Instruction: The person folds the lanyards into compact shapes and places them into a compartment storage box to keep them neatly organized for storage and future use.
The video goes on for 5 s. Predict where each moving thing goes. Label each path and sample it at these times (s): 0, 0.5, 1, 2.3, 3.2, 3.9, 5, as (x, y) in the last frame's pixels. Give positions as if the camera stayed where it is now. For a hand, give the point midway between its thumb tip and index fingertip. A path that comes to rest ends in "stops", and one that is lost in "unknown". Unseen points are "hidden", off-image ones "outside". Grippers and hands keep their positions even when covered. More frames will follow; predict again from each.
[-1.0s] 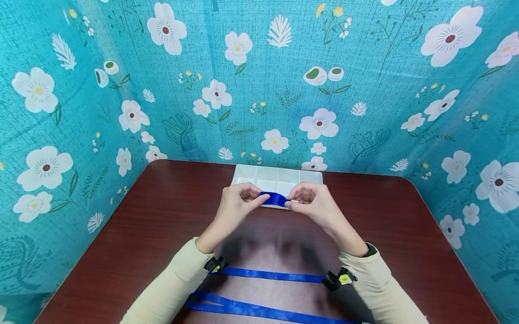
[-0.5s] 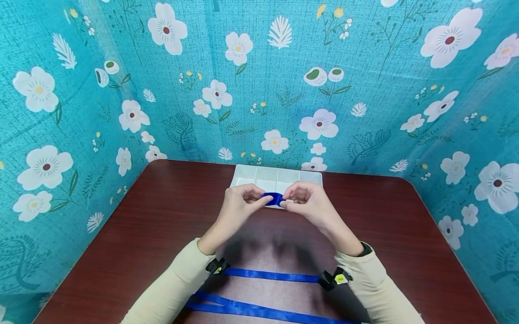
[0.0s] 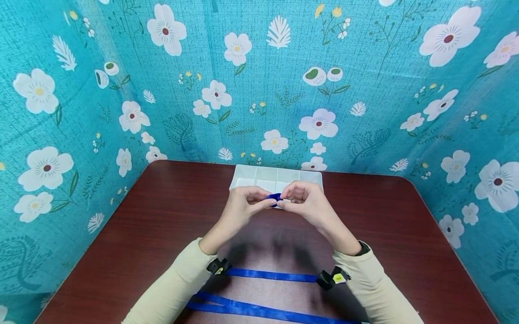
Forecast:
blue lanyard with white clip: (275, 198) (278, 197) (279, 192) (278, 205) (279, 195) (281, 192) (287, 193)
left hand: (279, 200) (281, 198) (281, 199) (286, 204) (283, 194) (284, 191) (276, 186)
right hand: (284, 201) (285, 199) (285, 199) (289, 207) (293, 190) (292, 185) (299, 183)

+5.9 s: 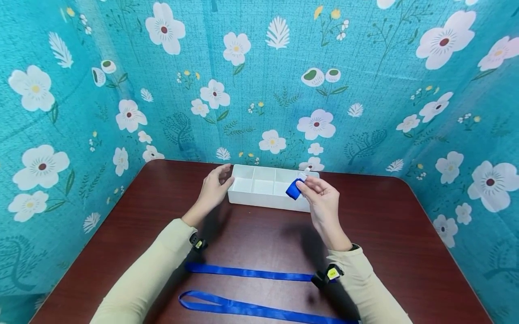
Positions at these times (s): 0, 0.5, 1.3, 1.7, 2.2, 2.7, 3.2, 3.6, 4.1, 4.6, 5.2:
blue lanyard with white clip: (294, 189) (296, 186) (295, 184) (292, 182) (288, 183) (287, 187) (286, 188) (284, 191) stops
right hand: (306, 181) (307, 179) (304, 175) (300, 174) (295, 176) (293, 178) (291, 182) (290, 181) (287, 180) (286, 180) (282, 184)

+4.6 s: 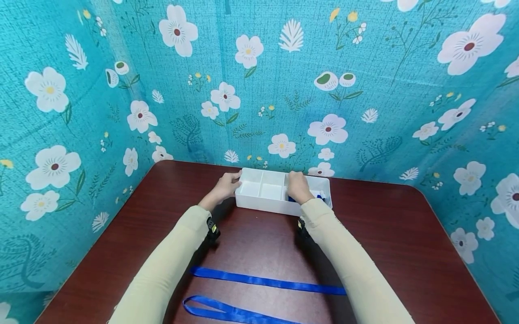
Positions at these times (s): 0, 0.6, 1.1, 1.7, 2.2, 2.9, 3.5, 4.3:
left hand: (246, 177) (246, 177) (246, 177) (246, 177) (242, 176) (241, 194) (239, 217) (219, 263)
right hand: (295, 185) (291, 189) (296, 183) (301, 185) (307, 194) (327, 214) (335, 234) (353, 277)

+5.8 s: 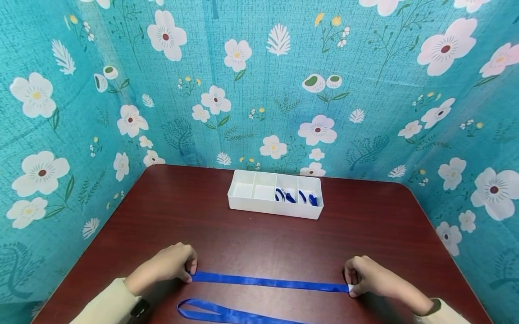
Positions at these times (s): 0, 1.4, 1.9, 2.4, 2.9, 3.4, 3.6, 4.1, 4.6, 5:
blue lanyard with white clip: (271, 283) (270, 281) (270, 279) (270, 278) (270, 269) (271, 257) (270, 251) (270, 240) stops
left hand: (195, 279) (190, 280) (192, 276) (192, 274) (190, 264) (191, 249) (191, 244) (191, 231) (192, 225) (194, 222)
right hand: (354, 292) (353, 289) (354, 289) (354, 287) (357, 281) (357, 269) (357, 263) (354, 251) (351, 246) (351, 243)

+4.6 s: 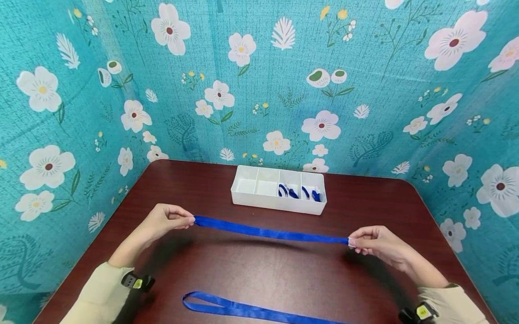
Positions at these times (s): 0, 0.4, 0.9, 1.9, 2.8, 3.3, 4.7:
blue lanyard with white clip: (272, 234) (273, 233) (272, 231) (273, 234) (273, 232) (276, 224) (273, 219)
left hand: (196, 220) (198, 218) (204, 215) (231, 211) (262, 208) (274, 207) (281, 204)
right hand: (355, 242) (354, 239) (347, 232) (317, 221) (297, 211) (287, 208) (282, 203)

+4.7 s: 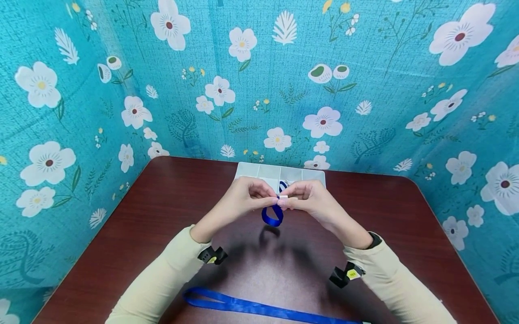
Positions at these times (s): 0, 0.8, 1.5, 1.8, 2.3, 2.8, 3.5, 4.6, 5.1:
blue lanyard with white clip: (273, 216) (275, 221) (272, 215) (276, 211) (279, 207) (287, 205) (289, 205) stops
left hand: (282, 201) (285, 203) (279, 222) (277, 224) (270, 225) (263, 221) (256, 210) (253, 214) (255, 206)
right hand: (283, 201) (288, 203) (292, 200) (295, 198) (304, 195) (325, 193) (337, 198) (337, 204) (336, 204)

